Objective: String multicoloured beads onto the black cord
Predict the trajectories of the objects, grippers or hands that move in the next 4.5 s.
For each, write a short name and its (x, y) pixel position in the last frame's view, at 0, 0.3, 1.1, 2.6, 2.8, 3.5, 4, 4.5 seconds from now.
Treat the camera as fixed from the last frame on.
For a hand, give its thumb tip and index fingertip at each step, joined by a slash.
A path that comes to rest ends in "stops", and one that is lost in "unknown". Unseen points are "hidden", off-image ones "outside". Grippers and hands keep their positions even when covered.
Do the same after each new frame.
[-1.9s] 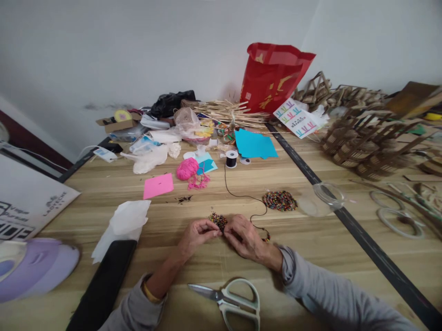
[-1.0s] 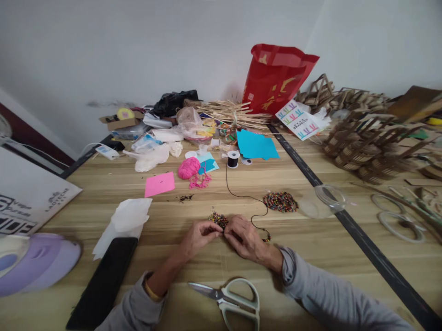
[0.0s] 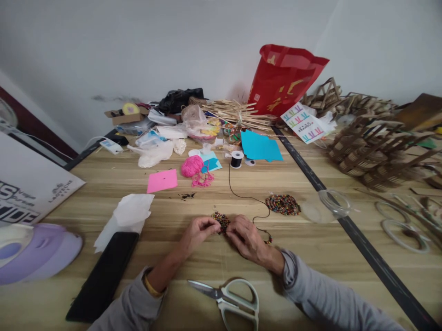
small bead: (220, 226) (221, 226) (223, 232) stops
left hand: (221, 228)/(220, 230) (221, 229)/(221, 226) (224, 237)/(221, 233) (224, 238)/(222, 234) stops

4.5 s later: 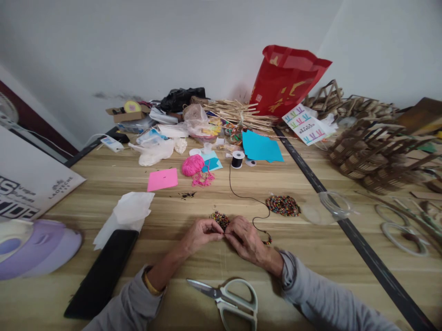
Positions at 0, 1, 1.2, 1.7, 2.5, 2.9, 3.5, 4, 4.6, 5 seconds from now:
black cord with strung beads: (253, 220) (254, 220) (254, 220) (254, 220) (254, 220) (253, 220) (243, 252) (243, 250) (250, 218) (253, 216)
left hand: (226, 240)/(222, 235) (226, 238)/(221, 235) (225, 238)/(222, 234) (226, 240)/(221, 236) (226, 238)/(221, 238) (224, 235)/(221, 236) (230, 245)/(231, 248) (224, 240)/(226, 243) (223, 232)/(222, 231) (224, 234)/(222, 232)
right hand: (227, 234)/(227, 239) (225, 239)/(227, 240) (225, 240)/(226, 240) (224, 241)/(225, 239) (224, 241)/(226, 240) (227, 236)/(225, 240) (235, 220)/(236, 223) (236, 218)/(237, 221) (230, 235)/(229, 240) (230, 232)/(229, 236)

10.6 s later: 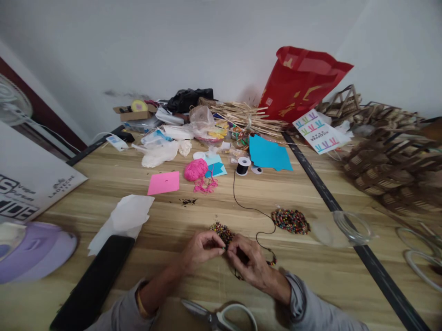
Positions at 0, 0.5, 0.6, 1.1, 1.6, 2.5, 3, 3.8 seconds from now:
black cord with strung beads: (257, 234) (257, 235) (257, 235) (257, 235) (257, 235) (257, 235) (244, 270) (240, 271)
left hand: (224, 253)/(223, 248) (225, 253)/(223, 250) (227, 254)/(224, 251) (228, 257)/(222, 252) (226, 252)/(223, 253) (224, 245)/(224, 248) (234, 250)/(237, 255) unknown
right hand: (230, 252)/(231, 257) (230, 252)/(230, 258) (230, 252)/(230, 259) (226, 260)/(229, 258) (233, 264)/(239, 270) (234, 245)/(233, 250) (243, 241)/(244, 244) (241, 240)/(241, 242)

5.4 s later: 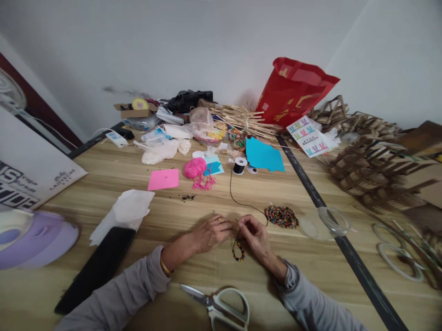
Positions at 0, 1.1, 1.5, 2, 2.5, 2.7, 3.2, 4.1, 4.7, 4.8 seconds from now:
black cord with strung beads: (236, 256) (235, 259) (234, 260) (234, 259) (234, 261) (234, 260) (234, 260) (234, 261) (250, 229) (250, 229)
left hand: (229, 236)/(235, 236) (216, 241)/(216, 244) (215, 242)/(213, 245) (213, 241)/(213, 244) (213, 242)/(213, 245) (214, 242)/(213, 245) (216, 242)/(217, 244) (217, 238)/(218, 240) stops
right hand: (239, 224)/(240, 227) (233, 232)/(232, 237) (232, 233)/(232, 238) (233, 233)/(232, 238) (232, 233)/(232, 238) (232, 233)/(232, 238) (232, 233)/(231, 237) (232, 234)/(232, 238) (228, 241)/(225, 245) (228, 241)/(225, 244)

